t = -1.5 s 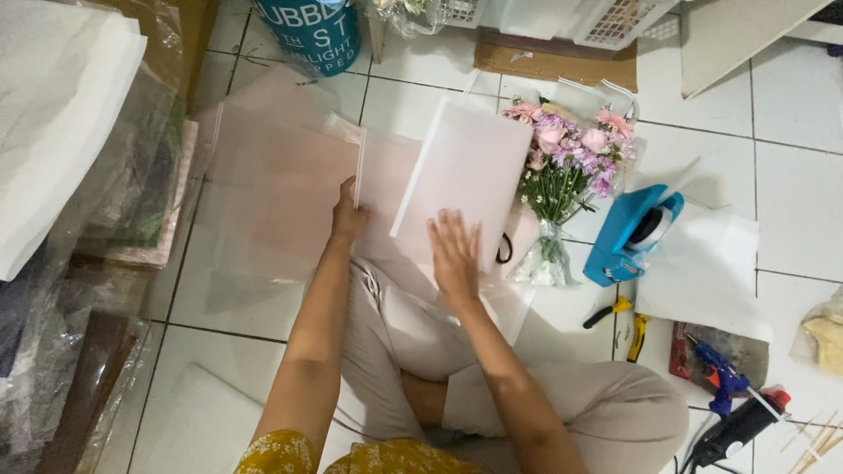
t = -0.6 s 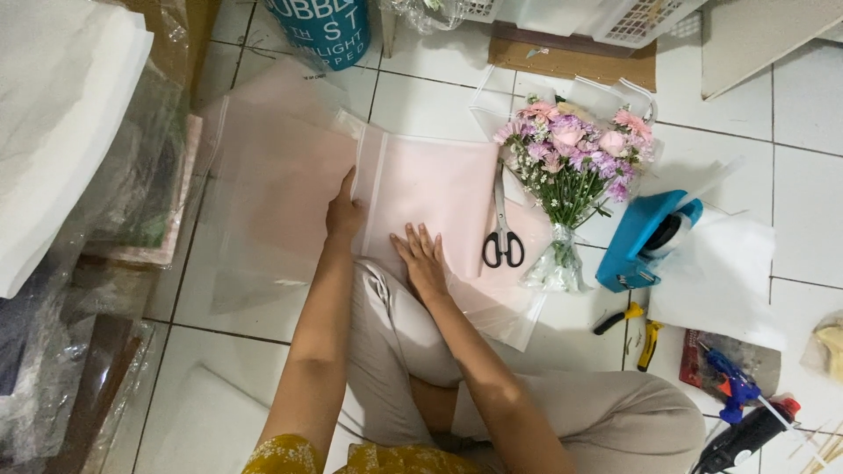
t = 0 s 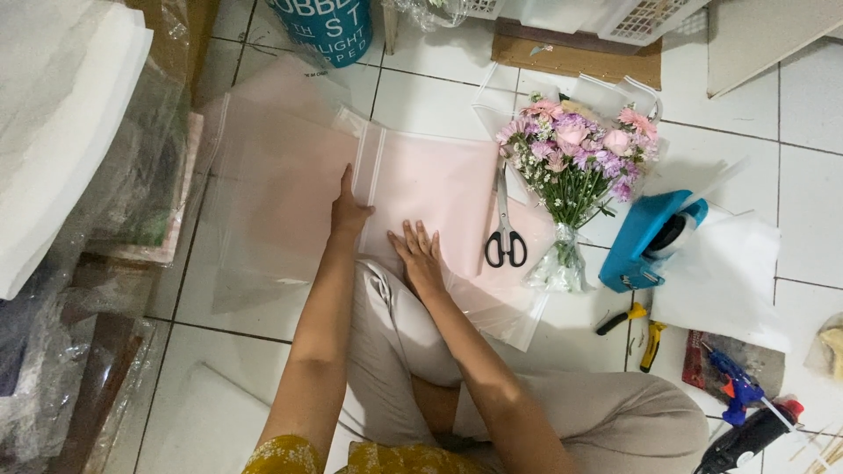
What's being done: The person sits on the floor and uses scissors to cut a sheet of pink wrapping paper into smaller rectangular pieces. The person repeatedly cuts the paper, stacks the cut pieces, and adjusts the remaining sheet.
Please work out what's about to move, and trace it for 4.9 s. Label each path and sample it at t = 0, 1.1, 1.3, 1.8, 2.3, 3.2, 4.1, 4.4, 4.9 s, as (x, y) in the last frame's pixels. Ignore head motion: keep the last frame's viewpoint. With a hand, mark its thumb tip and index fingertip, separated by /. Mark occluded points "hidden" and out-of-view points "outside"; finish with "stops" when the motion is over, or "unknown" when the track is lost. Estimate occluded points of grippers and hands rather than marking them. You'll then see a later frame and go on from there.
folded pink wrapping paper sheet: (429, 201) (424, 219) (426, 222) (426, 222) (436, 228) (450, 252) stops
pink and purple flower bouquet: (574, 174) (574, 174) (574, 174) (574, 174) (568, 175) (532, 194) (523, 198) stops
left hand: (371, 208)/(348, 167) (367, 215)/(349, 172) (365, 216)/(349, 173) (362, 214)/(353, 170) (376, 220)/(374, 175) (398, 226)/(406, 184) stops
right hand: (406, 255)/(387, 233) (443, 252)/(456, 225) (441, 251)/(455, 225) (443, 253)/(455, 226) (538, 236)/(570, 233) (535, 265)/(558, 255) (526, 267)/(549, 256) stops

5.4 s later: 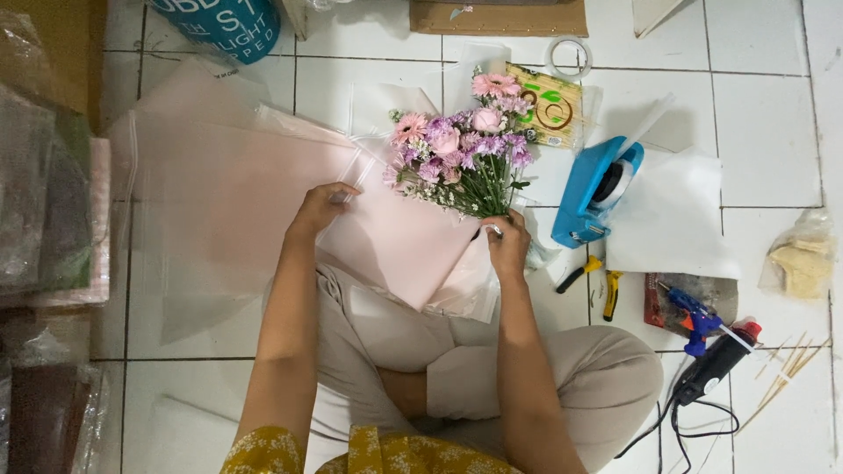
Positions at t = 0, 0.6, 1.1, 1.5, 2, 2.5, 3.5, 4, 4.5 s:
folded pink wrapping paper sheet: (400, 229) (400, 229) (401, 229) (406, 218) (403, 203) (394, 204) (392, 201) (388, 195) (377, 171)
pink and purple flower bouquet: (466, 158) (466, 158) (467, 158) (499, 149) (530, 131) stops
left hand: (350, 207)/(361, 193) (350, 208)/(360, 196) (352, 208)/(361, 196) (355, 205)/(363, 191) (346, 204)/(344, 174) (334, 204)/(329, 176) (380, 262)/(401, 224) (388, 260)/(400, 221) (403, 232)/(396, 188)
right hand: (489, 228)/(485, 222) (489, 228)/(482, 219) (493, 228)/(482, 217) (505, 222)/(502, 207) (457, 220)/(461, 199) (415, 239)/(425, 212) (419, 235)/(428, 209) (427, 237)/(457, 209) (430, 193)/(453, 167)

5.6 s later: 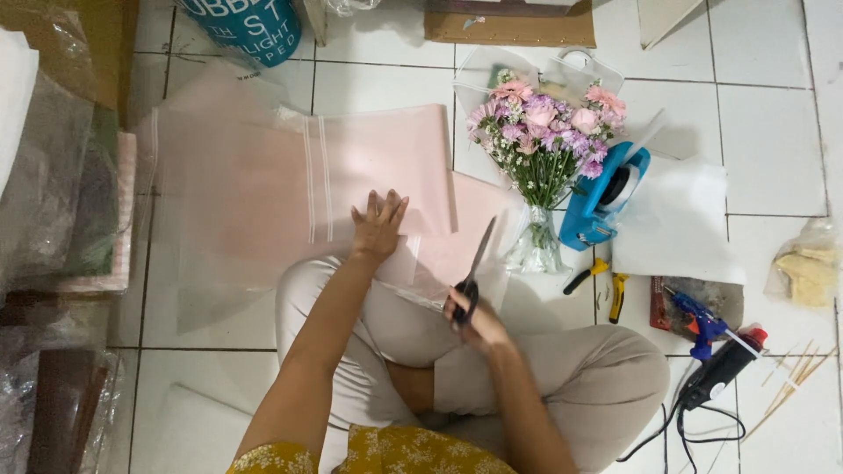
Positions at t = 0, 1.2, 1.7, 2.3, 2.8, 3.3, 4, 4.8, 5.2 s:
folded pink wrapping paper sheet: (379, 175) (386, 188) (384, 184) (379, 183) (379, 185) (378, 186) (380, 186) (377, 189) (380, 196)
black-handled scissors: (470, 278) (447, 270) (449, 267) (446, 264) (447, 264) (447, 257) (447, 256) (448, 250) (445, 263)
left hand: (397, 233)/(406, 200) (411, 232)/(405, 206) (401, 213)/(408, 200) (399, 215)/(412, 193) (400, 217)/(412, 194) (398, 217)/(412, 193) (401, 216)/(411, 193) (401, 217)/(411, 197) (398, 225)/(411, 205)
right hand: (448, 287)/(450, 298) (463, 276)/(424, 297) (466, 275)/(423, 293) (459, 272)/(423, 292) (454, 273)/(429, 293) (454, 262)/(429, 283) (450, 262)/(431, 283) (450, 254)/(430, 276) (449, 266)/(429, 288)

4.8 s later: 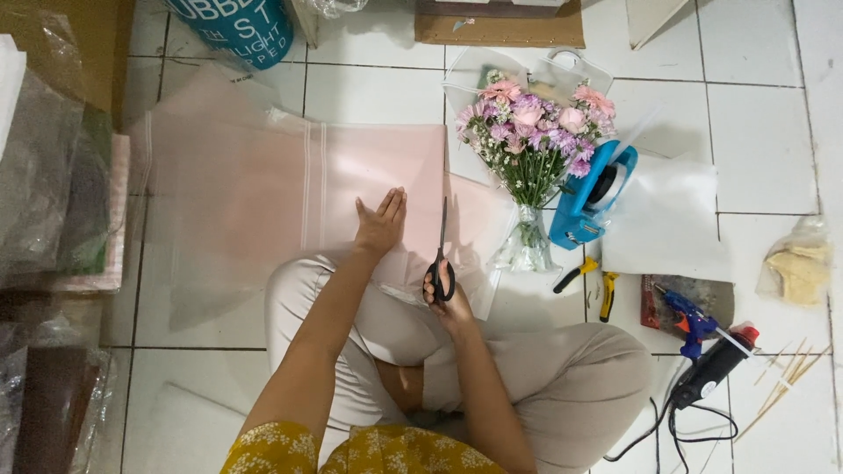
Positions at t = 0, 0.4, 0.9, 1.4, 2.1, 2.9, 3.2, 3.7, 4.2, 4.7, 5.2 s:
left hand: (397, 220)/(406, 199) (394, 227)/(407, 208) (398, 224)/(408, 208) (405, 221)/(418, 202) (402, 223)/(417, 202) (404, 221)/(417, 202) (403, 223)/(416, 202) (404, 226)/(417, 203) (404, 227)/(417, 203) (409, 224)/(418, 203) (415, 215)/(422, 192)
right hand: (444, 256)/(424, 278) (442, 268)/(424, 290) (442, 273)/(422, 296) (441, 272)/(420, 293) (437, 260)/(419, 281) (439, 255)/(421, 276) (439, 254)/(422, 277) (440, 251)/(426, 271) stops

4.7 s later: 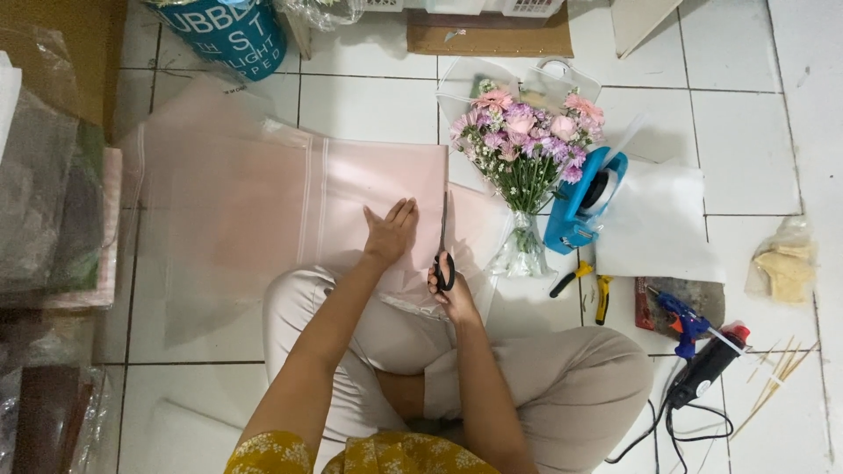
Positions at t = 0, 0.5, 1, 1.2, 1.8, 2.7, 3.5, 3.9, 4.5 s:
black-handled scissors: (443, 246) (442, 248) (441, 246) (442, 249) (442, 243) (440, 242) (461, 267) (465, 246) (465, 246)
right hand: (443, 249)/(429, 270) (443, 251)/(428, 272) (443, 249)/(429, 269) (443, 251)/(430, 273) (441, 244)/(431, 267) (440, 244)/(428, 265) (453, 287)/(458, 293) (440, 270)/(447, 251) (433, 252)/(437, 256)

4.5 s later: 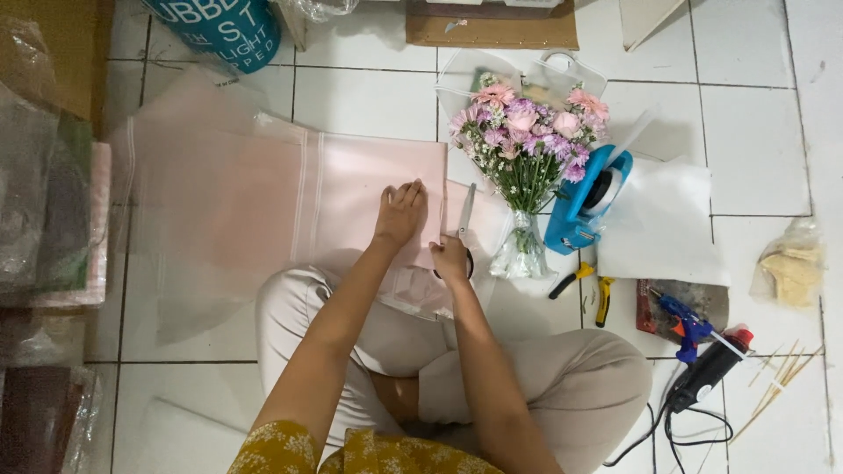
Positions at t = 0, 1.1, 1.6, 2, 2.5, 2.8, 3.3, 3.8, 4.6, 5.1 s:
black-handled scissors: (461, 237) (457, 233) (461, 237) (455, 263) (453, 264) (451, 261) (453, 267) (443, 253) (439, 241) (434, 234)
right hand: (431, 245)/(435, 248) (455, 260)/(463, 250) (450, 265)/(464, 252) (440, 284)/(440, 283) (455, 263)/(444, 296) (453, 257)/(442, 292) (453, 262)/(443, 298) (446, 251)/(433, 281) (441, 241)/(422, 264) (437, 235)/(419, 256)

